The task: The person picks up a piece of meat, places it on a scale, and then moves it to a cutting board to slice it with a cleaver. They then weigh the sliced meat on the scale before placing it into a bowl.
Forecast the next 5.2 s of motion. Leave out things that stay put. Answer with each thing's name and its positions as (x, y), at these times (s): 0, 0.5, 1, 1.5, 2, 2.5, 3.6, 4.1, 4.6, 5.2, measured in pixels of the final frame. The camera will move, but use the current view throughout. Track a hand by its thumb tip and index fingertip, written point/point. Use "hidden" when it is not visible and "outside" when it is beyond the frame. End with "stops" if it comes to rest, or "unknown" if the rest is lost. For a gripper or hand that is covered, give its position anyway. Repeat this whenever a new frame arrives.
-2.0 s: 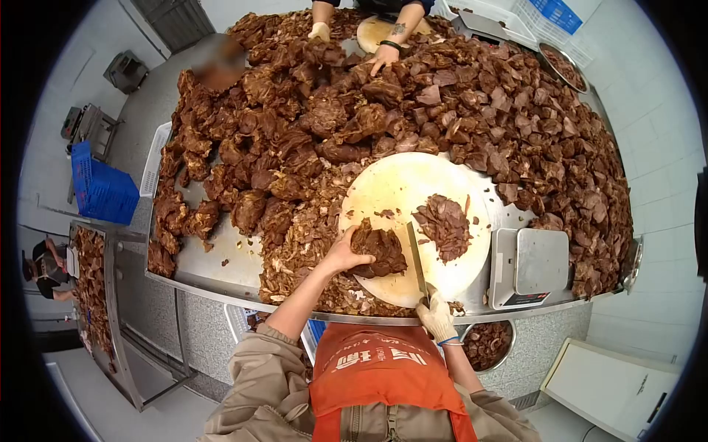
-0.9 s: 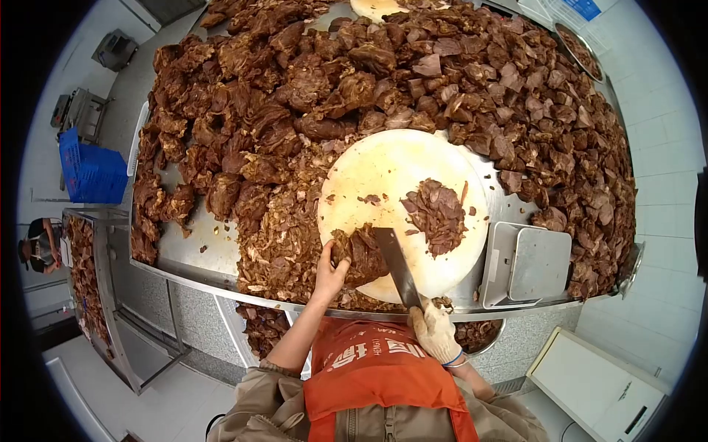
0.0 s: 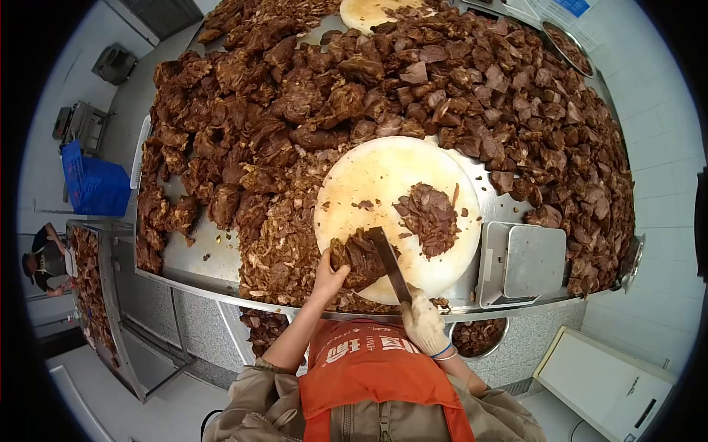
steel cleaver: (389, 265) (374, 255) (374, 254) (369, 253) (388, 256) (379, 263) (389, 270) (388, 269) (378, 252) (381, 263)
large chunk of braised meat: (361, 259) (366, 247) (367, 246) (367, 245) (369, 246) (362, 261) (362, 263) (363, 266) (366, 265) (362, 269)
left hand: (346, 264)/(328, 244) (349, 249)/(332, 232) (351, 247)/(335, 236) (350, 246)/(335, 235) (354, 249)/(336, 233) (348, 270)/(337, 251) (344, 277)/(330, 260) (346, 284)/(330, 271) (349, 284)/(331, 267) (344, 284)/(327, 271)
right hand: (406, 305)/(409, 287) (393, 293)/(395, 279) (393, 297)/(395, 285) (392, 300)/(393, 287) (405, 300)/(407, 287) (403, 310)/(405, 298) (419, 316)/(424, 307) (423, 309)/(422, 305) (406, 293)/(409, 284) (414, 298)/(415, 291)

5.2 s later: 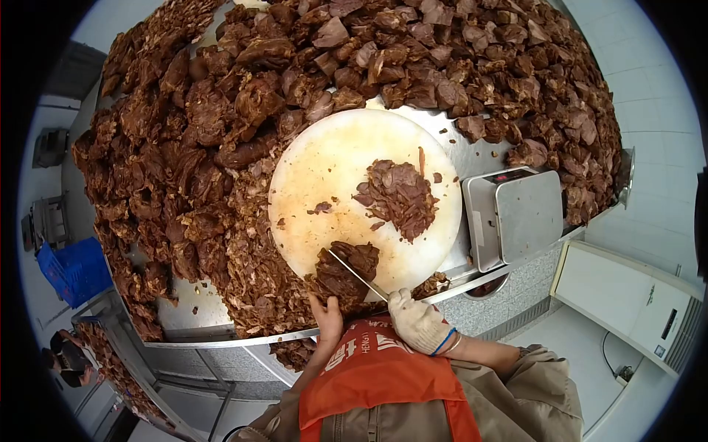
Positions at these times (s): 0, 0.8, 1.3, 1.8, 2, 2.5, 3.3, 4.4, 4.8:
steel cleaver: (358, 276) (447, 269) (424, 292) (413, 290) (429, 293) (448, 294) (418, 273) (429, 248) (404, 259)
large chunk of braised meat: (344, 274) (334, 281) (334, 281) (334, 281) (334, 281) (338, 277) (344, 270) (385, 231) (369, 262)
small dark cut of meat with a narrow tail: hidden (368, 252) (537, 225) (541, 247) (541, 247) (556, 221) hidden hidden hidden
left hand: (331, 296)/(310, 285) (359, 261)/(377, 235) (526, 234)/(548, 211) (522, 223)/(543, 199) (521, 222)/(541, 198) (546, 217)/(562, 197) (341, 283)/(315, 266) (370, 254)/(372, 229) (362, 280)/(349, 253)
right hand: (405, 302)/(404, 296) (458, 308)/(463, 303) (437, 307)/(440, 304) (435, 312)/(437, 307) (449, 317)/(451, 311) (464, 321)/(464, 313) (443, 302)/(447, 296) (441, 284)/(445, 282) (425, 286)/(430, 282)

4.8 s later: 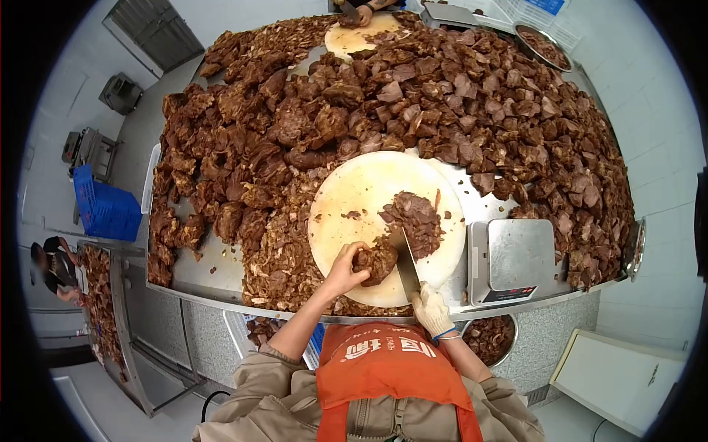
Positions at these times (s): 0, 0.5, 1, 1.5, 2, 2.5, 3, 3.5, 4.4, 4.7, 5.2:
steel cleaver: (406, 265) (391, 277) (387, 285) (385, 284) (391, 277) (469, 268) (457, 290) (432, 262) (248, 276) (251, 269) (252, 290)
large chunk of braised meat: (377, 262) (371, 274) (384, 282) (381, 282) (341, 260) (326, 250) stops
oval cut of braised meat: hidden hidden hidden hidden (413, 270) (418, 273) (445, 271) (359, 274) (225, 297) (232, 297) hidden
left hand: (367, 269)/(364, 245) (367, 288)/(362, 263) (380, 306)/(379, 284) (377, 305)/(377, 286) (329, 270)/(320, 252) (399, 275)/(417, 256) (430, 281)/(445, 250) (344, 274)/(355, 246) (240, 303)/(224, 291) (233, 297)/(225, 283) (252, 295)/(248, 282)
right hand: (418, 293)/(423, 291) (412, 312)/(417, 305) (414, 321)/(417, 314) (414, 315)/(413, 306) (413, 304)/(417, 301) (466, 304)/(473, 301) (460, 322)/(463, 322) (441, 302)/(446, 299) (285, 281)/(262, 267) (287, 288)/(262, 271) (295, 288)/(271, 273)

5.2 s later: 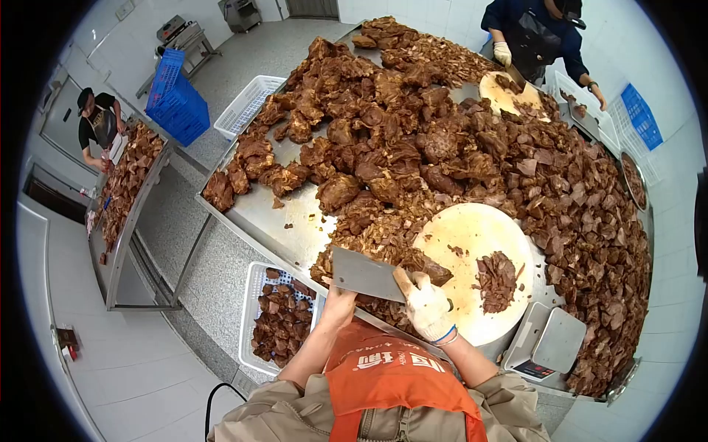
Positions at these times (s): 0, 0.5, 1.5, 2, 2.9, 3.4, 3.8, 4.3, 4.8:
steel cleaver: (368, 276) (340, 280) (353, 285) (420, 269) (376, 292) (416, 267) (473, 301) (455, 298) (456, 318)
oval cut of braised meat: hidden hidden (347, 308) (346, 297) (343, 305) (354, 291) (437, 298) (389, 298) (414, 313)
left hand: (360, 280)/(356, 265) (347, 277)/(340, 255) (342, 284)/(349, 273) (337, 295)/(349, 278) (337, 282)/(362, 280) (363, 304)/(354, 273) (422, 308)/(440, 285) (395, 310)/(380, 288) (416, 323)/(408, 301)
right hand: (413, 294)/(403, 271) (392, 295)/(377, 272) (408, 299)/(391, 273) (434, 304)/(429, 281) (420, 314)/(411, 288) (430, 303)/(429, 286) (473, 337)/(476, 328) (464, 335)/(468, 325) (471, 349)/(470, 340)

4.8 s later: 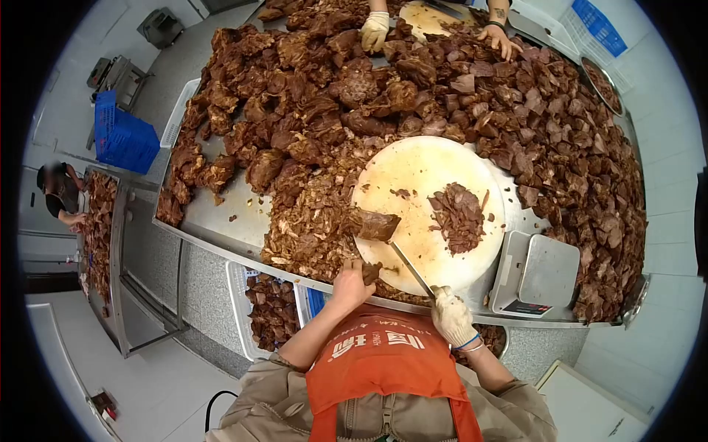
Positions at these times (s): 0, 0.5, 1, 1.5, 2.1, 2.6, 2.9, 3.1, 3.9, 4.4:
steel cleaver: (413, 270) (403, 286) (395, 273) (391, 294) (409, 286) (414, 293) (424, 284) (428, 281) (448, 264) (444, 272)
large chunk of braised meat: (375, 225) (375, 225) (375, 225) (375, 225) (375, 225) (375, 225) (375, 225) (375, 225) (375, 225) (392, 216)
oval cut of braised meat: (366, 273) (362, 264) (360, 255) (506, 241) (561, 290) (561, 290) (556, 287) (552, 284) (396, 175) (429, 182)
left hand: (372, 283)/(358, 261) (363, 279)/(355, 252) (353, 269)/(361, 241) (494, 258)/(507, 225) (554, 242)/(559, 221) (554, 249)/(559, 233) (540, 293)/(563, 277) (550, 280)/(555, 267) (402, 197)/(384, 166) (393, 223)/(390, 214)
right hand: (438, 301)/(434, 292) (443, 310)/(438, 299) (441, 277)/(443, 276) (423, 307)/(423, 300) (431, 305)/(428, 302) (435, 308)/(431, 303) (434, 306)/(429, 304) (443, 310)/(442, 306) (457, 296)/(463, 301) (452, 302)/(458, 305)

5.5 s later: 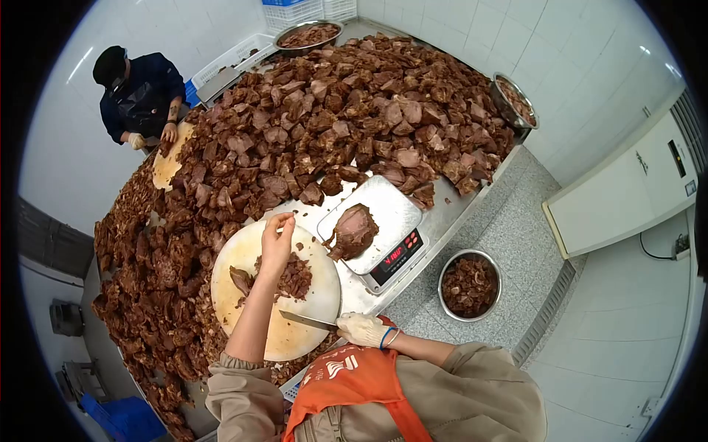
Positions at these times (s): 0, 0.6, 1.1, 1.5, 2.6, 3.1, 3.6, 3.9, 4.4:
steel cleaver: (309, 320) (314, 319) (317, 319) (321, 318) (292, 321) (287, 321) (254, 331) (257, 334) (268, 332)
large chunk of braised meat: (353, 232) (353, 232) (353, 232) (340, 237) (263, 342) (267, 333) stops
left hand: (291, 218)/(291, 215) (319, 224)/(324, 235) (327, 229)/(323, 219) (348, 234)/(337, 210) (259, 358)/(241, 344) (275, 344)/(247, 336) (268, 346)/(257, 342) stops
right hand: (340, 331)/(346, 328) (345, 332)/(349, 327) (347, 331)/(351, 326) (350, 331)/(355, 326) (316, 335)/(325, 331) (309, 333)/(300, 320) (283, 342)/(273, 333) (289, 343)/(280, 336) (294, 346)/(288, 337)

